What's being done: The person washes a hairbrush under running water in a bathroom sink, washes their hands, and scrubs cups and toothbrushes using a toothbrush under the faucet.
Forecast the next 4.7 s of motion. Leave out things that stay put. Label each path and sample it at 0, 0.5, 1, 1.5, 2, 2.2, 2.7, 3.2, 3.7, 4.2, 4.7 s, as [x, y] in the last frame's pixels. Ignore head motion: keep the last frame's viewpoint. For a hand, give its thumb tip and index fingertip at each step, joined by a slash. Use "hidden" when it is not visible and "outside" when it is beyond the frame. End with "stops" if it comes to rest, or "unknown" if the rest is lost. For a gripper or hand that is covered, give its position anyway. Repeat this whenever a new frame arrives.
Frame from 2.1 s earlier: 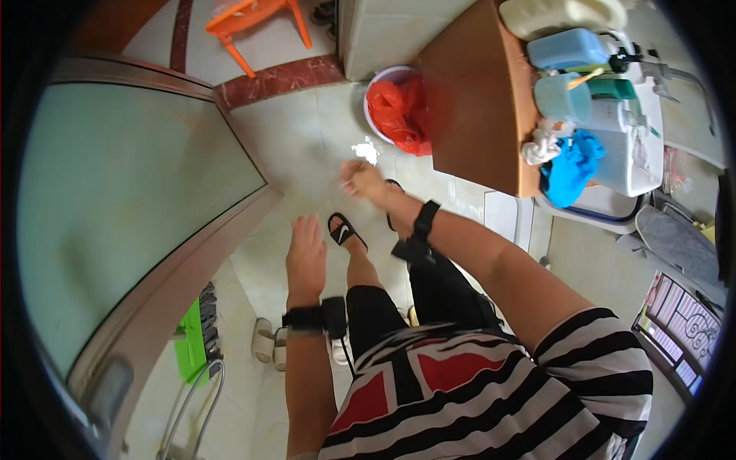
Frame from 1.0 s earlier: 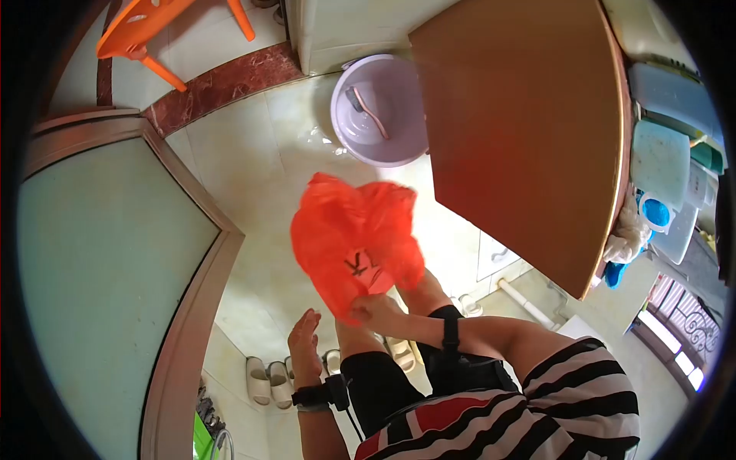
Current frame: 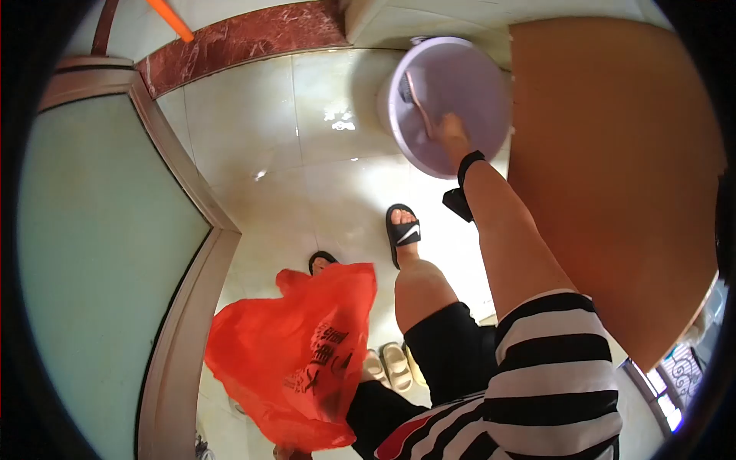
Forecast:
red plastic bag: [293, 351] [282, 349] [355, 448] [561, 282] [471, 115] [456, 122] stops
pink brush with dark bristles: [419, 106] [416, 115] [494, 236] [536, 321] [550, 311] [532, 293] [541, 225] [597, 410] hidden hidden hidden
left hand: [287, 452]/[285, 435] [284, 437]/[276, 418] outside [534, 388]/[527, 321] [524, 260]/[489, 195] [541, 301]/[513, 245] [384, 435]/[361, 400] outside unknown
right hand: [429, 119]/[439, 118] [427, 140]/[436, 141] [495, 247]/[490, 260] [522, 312]/[514, 316] [532, 325]/[523, 325] [514, 296]/[514, 313] [505, 244]/[504, 264] [577, 405]/[567, 407] unknown

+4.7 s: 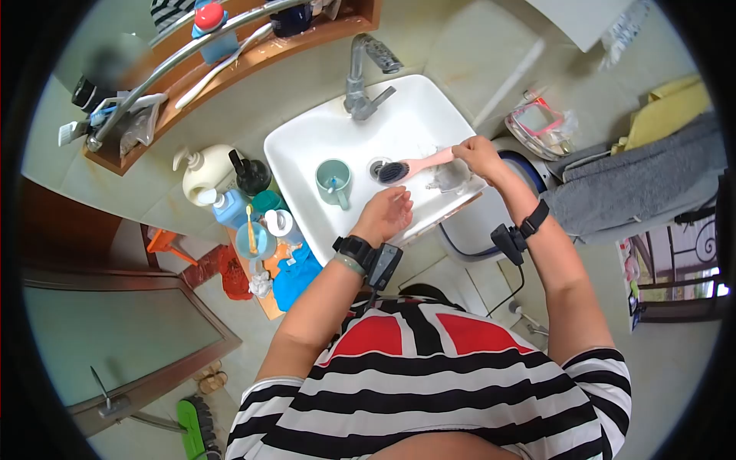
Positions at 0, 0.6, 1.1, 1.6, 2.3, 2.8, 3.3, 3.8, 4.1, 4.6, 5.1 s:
pink brush with dark bristles: [414, 166] [404, 153] [395, 153] [399, 143] [433, 47] [435, 47] [404, 118] [373, 141] [373, 147] [364, 147] [360, 138]
left hand: [402, 185]/[404, 190] [368, 190]/[371, 189] [363, 192]/[366, 189] [363, 196]/[365, 190] [364, 193]/[366, 187] [356, 183]/[358, 178] [390, 144]/[389, 139] [384, 154]/[388, 155] [385, 157]/[389, 157] [382, 150]/[383, 147] [381, 139]/[380, 134]
right hand: [455, 148]/[463, 157] [430, 126]/[439, 129] [407, 145]/[394, 140] [407, 144]/[404, 134] [432, 51]/[431, 46] [435, 51]/[435, 48] [400, 122]/[400, 123] [390, 81]/[385, 80] [390, 82]/[386, 86] [389, 86]/[389, 90] [390, 90]/[390, 93]

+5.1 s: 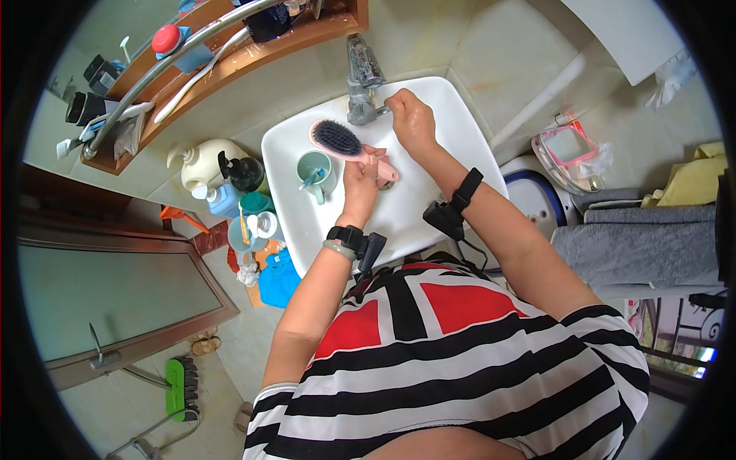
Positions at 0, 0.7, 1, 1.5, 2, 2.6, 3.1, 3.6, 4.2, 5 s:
pink brush with dark bristles: [351, 149] [342, 140] [341, 143] [347, 143] [359, 149] [355, 155] [372, 160] [379, 169] [378, 180] [374, 182]
left hand: [374, 153]/[375, 147] [370, 142]/[372, 139] [372, 143]/[374, 140] [377, 143]/[375, 140] [385, 148]/[388, 145] [378, 161]/[374, 159] [398, 171]/[394, 173] [388, 166]/[390, 181] [376, 169]/[380, 173] [358, 189]/[358, 181]
right hand: [391, 98]/[391, 101] [383, 130]/[373, 145] [375, 134]/[376, 146] [379, 133]/[381, 143] [382, 127]/[380, 146] [374, 165]/[379, 159] [394, 169]/[394, 177] [393, 179]/[391, 188] [353, 123]/[340, 124] [402, 204]/[379, 177]

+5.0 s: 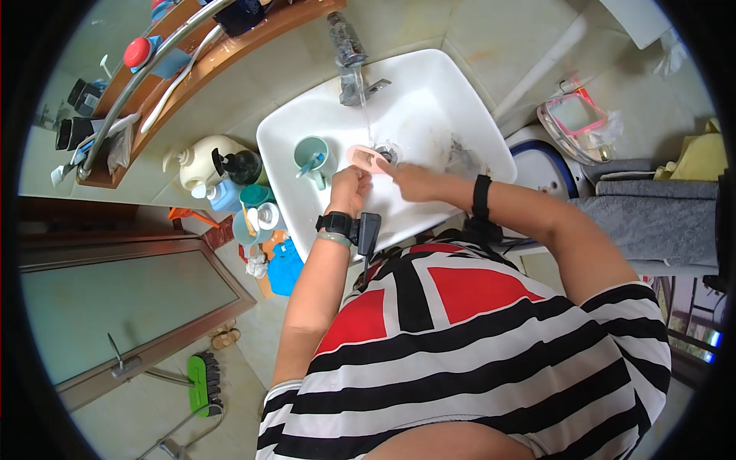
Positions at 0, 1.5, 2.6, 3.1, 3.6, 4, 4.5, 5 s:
pink brush with dark bristles: [375, 162] [363, 139] [370, 155] [358, 145] [359, 146] [345, 142] [374, 152] [385, 166]
left hand: [358, 171]/[359, 162] [368, 135]/[378, 131] [387, 161]/[390, 156] [371, 167]/[377, 165] [358, 167]/[364, 157] [361, 159]/[367, 151] [359, 163]/[362, 156] [355, 169]/[354, 161]
right hand: [405, 183]/[379, 157] [378, 82]/[377, 83] [373, 134]/[383, 115] [366, 145]/[378, 153] [372, 155]/[362, 140] [353, 137]/[374, 150] [384, 151]/[384, 160] [410, 179]/[397, 163]

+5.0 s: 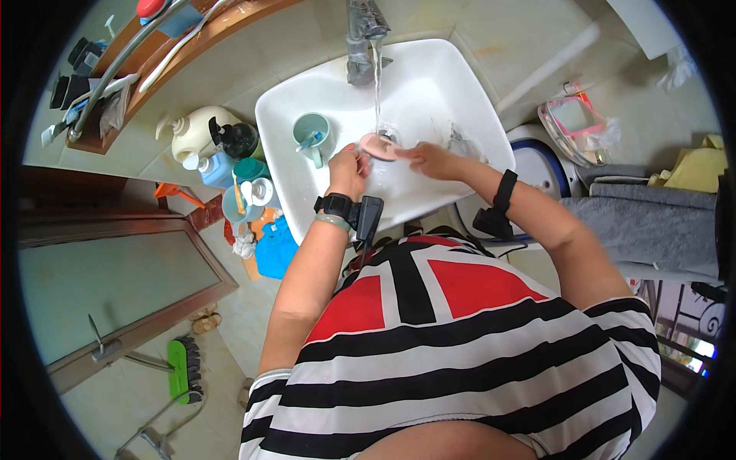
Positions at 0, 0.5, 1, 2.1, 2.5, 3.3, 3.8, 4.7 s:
pink brush with dark bristles: [385, 148] [401, 144] [389, 128] [438, 93] [433, 117] [469, 72] [507, 164] [408, 130]
left hand: [355, 150]/[353, 142] [358, 154]/[355, 145] [357, 155]/[355, 145] [366, 144]/[368, 138] [352, 153]/[354, 146] [363, 153]/[365, 146] [380, 124]/[384, 112] [355, 139]/[357, 136]
right hand: [409, 163]/[396, 147] [417, 168]/[401, 146] [414, 141]/[392, 128] [445, 105]/[445, 102] [444, 134]/[443, 126] [487, 88]/[473, 66] [528, 180]/[516, 161] [423, 150]/[416, 148]

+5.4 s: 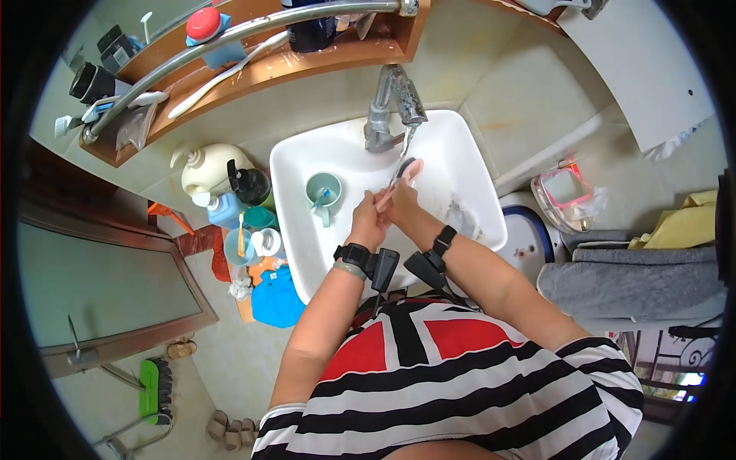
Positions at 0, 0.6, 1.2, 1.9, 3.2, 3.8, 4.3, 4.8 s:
pink brush with dark bristles: [400, 181] [439, 145] [470, 92] stops
left hand: [366, 191]/[384, 190] [389, 190]/[394, 189] [377, 201]/[378, 198] [369, 205]/[372, 205] [369, 167]/[389, 168] [399, 171]/[406, 167] [403, 167]/[378, 167] [406, 194]/[401, 166]
right hand: [398, 178]/[389, 181] [429, 159]/[427, 159] [462, 96]/[471, 92] [378, 160]/[366, 170] [391, 164]/[380, 172] [389, 184]/[394, 177] [400, 202]/[380, 176] [373, 203]/[363, 189]

